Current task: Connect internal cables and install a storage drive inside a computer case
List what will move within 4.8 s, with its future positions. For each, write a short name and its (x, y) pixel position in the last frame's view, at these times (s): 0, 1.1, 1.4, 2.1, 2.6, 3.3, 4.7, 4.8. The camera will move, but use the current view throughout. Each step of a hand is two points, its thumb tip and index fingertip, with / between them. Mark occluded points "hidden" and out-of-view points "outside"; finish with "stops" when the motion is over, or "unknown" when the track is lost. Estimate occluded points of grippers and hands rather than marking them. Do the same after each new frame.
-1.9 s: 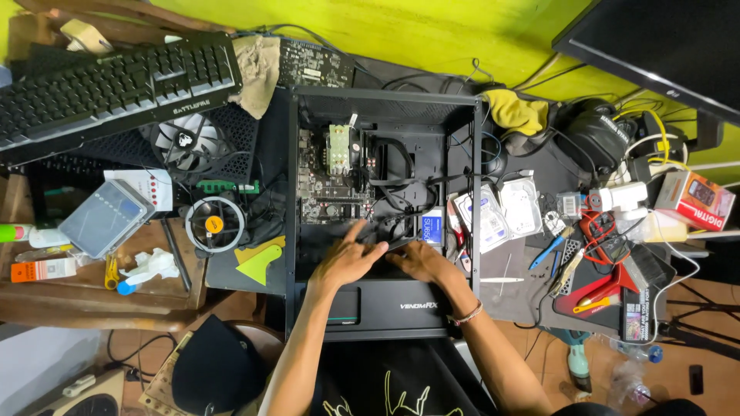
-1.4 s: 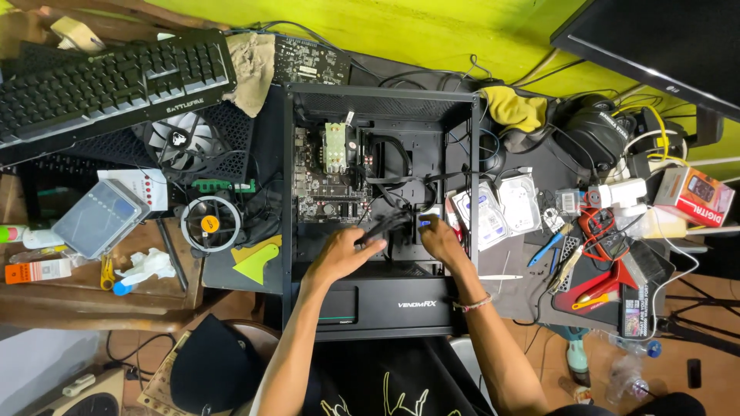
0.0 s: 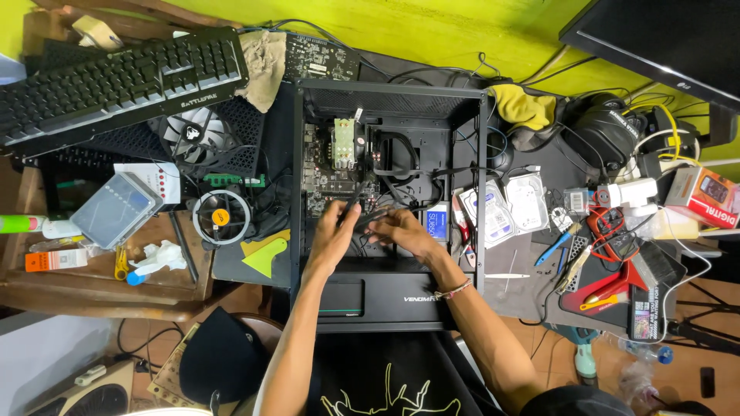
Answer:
black flat SATA power cable: (414, 208) (418, 207) (417, 206) (402, 214) (402, 214) (411, 211) (407, 221) (408, 224)
black flat ribbon power cable: (349, 208) (354, 191) (338, 201) (337, 197) (330, 205) (327, 207) (389, 206) (389, 205)
left hand: (357, 209)/(356, 211) (354, 199)/(358, 194) (337, 209)/(341, 202) (330, 212)/(335, 202) (326, 200)/(319, 191) (346, 217)/(335, 209) (390, 228)/(404, 220) (389, 235)/(403, 220)
right hand: (370, 227)/(372, 224) (371, 234)/(372, 215) (377, 206)/(385, 189) (323, 260)/(324, 242) (359, 247)/(350, 235) (396, 231)/(398, 226) (412, 214)/(411, 221) (415, 217)/(413, 224)

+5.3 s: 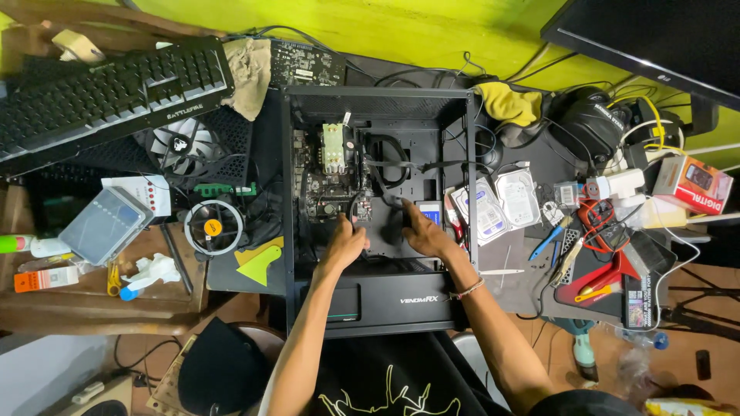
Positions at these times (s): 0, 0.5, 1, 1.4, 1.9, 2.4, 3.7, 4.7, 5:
black flat SATA power cable: (391, 202) (388, 214) (424, 214) (414, 225) (418, 212) (405, 231) (402, 231) (422, 195) (390, 210)
black flat ribbon power cable: (353, 203) (328, 201) (336, 194) stops
left hand: (362, 231)/(355, 222) (360, 223)/(333, 212) (359, 218)/(324, 194) (405, 240)/(407, 238) (368, 231)/(385, 225) (426, 231)/(415, 211) (392, 201)/(390, 187) (430, 192)/(431, 187) (432, 194)/(433, 188)
right hand: (403, 232)/(399, 205) (391, 228)/(403, 238) (379, 250)/(385, 263) (391, 262)/(390, 251) (475, 195)/(451, 193) (398, 250)/(406, 268) (434, 248)/(424, 257) (497, 217)/(488, 233) (485, 202)/(485, 204)

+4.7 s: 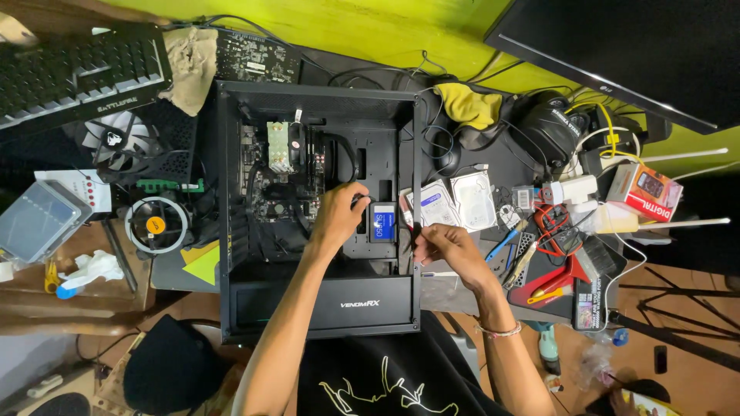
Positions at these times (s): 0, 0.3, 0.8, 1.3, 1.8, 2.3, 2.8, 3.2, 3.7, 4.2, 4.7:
black flat SATA power cable: (355, 202) (334, 214) (347, 197) (347, 198) (348, 194) (349, 192) (349, 193) hidden hidden hidden hidden
left hand: (366, 199)/(368, 193) (380, 198)/(382, 191) (381, 173)/(385, 179) (381, 181)/(385, 187) (382, 180)/(386, 185) (384, 183)/(391, 184) (388, 187)/(390, 187) (393, 194)/(388, 188) (383, 193)/(389, 194) (376, 192)/(386, 184) (380, 195)/(387, 192)
right hand: (423, 229)/(414, 245) (417, 212)/(420, 213) (423, 208)/(416, 222) (425, 207)/(422, 227) (425, 205)/(422, 227) (426, 199)/(423, 225) stops

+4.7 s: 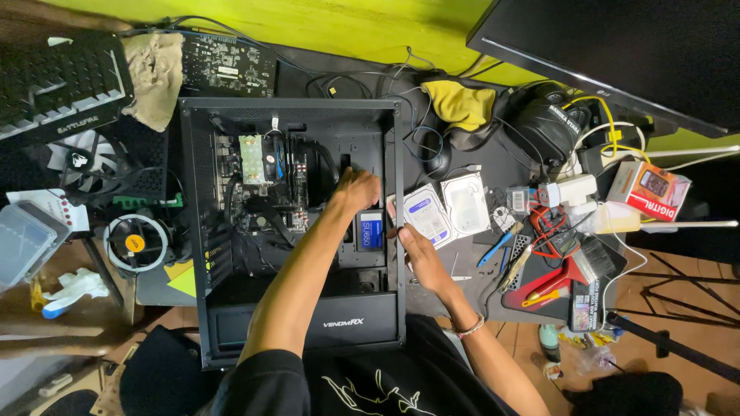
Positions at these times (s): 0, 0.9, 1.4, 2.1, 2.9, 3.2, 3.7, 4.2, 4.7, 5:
left hand: (363, 205)/(370, 202) (373, 204)/(368, 191) (376, 203)/(377, 198) (377, 195)/(375, 194) (362, 194)/(366, 200) (365, 197)/(367, 198) (364, 201)/(367, 199) (361, 198)/(366, 198) (369, 210)/(367, 209) (367, 214)/(365, 208)

